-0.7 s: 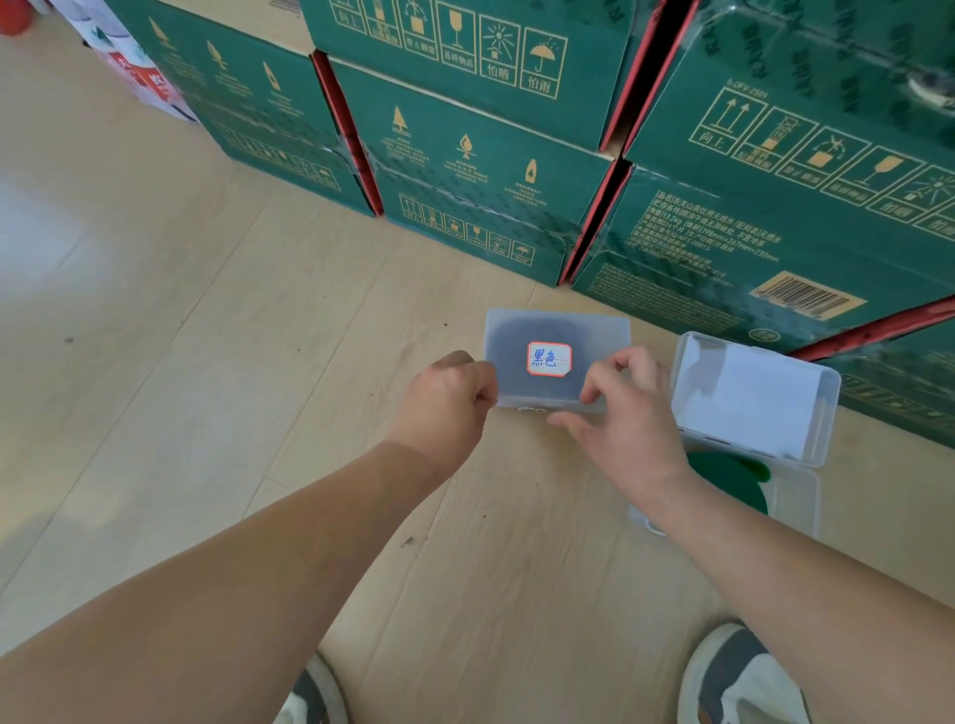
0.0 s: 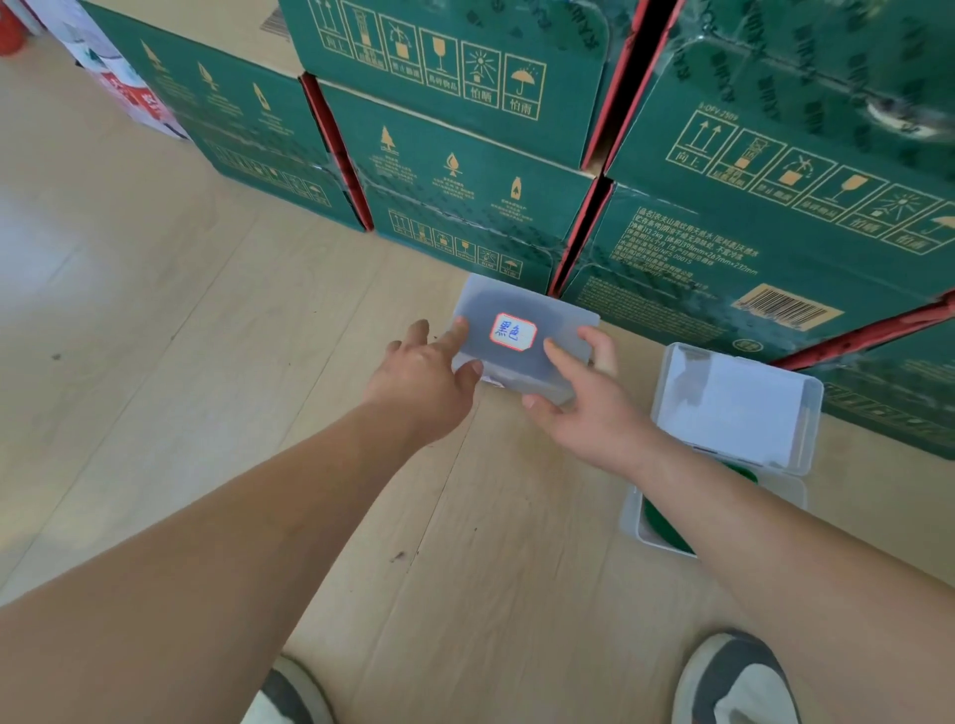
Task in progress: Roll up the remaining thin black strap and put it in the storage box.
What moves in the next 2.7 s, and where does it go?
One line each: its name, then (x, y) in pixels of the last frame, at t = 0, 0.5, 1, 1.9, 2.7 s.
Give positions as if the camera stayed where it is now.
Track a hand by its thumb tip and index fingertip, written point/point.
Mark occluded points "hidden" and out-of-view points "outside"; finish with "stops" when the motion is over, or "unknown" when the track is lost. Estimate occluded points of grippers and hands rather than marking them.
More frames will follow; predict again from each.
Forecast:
clear plastic box with green strap: (724, 457) (728, 469) (764, 513) (705, 462) (675, 381)
left hand: (474, 362)/(461, 316) (617, 405)/(625, 383) (694, 411)/(692, 378) (628, 484)/(647, 437) (548, 437)/(565, 382)
right hand: (527, 398)/(542, 348) (760, 401)/(803, 382) (782, 423)/(795, 473) (685, 486)/(700, 436) (663, 399)/(682, 354)

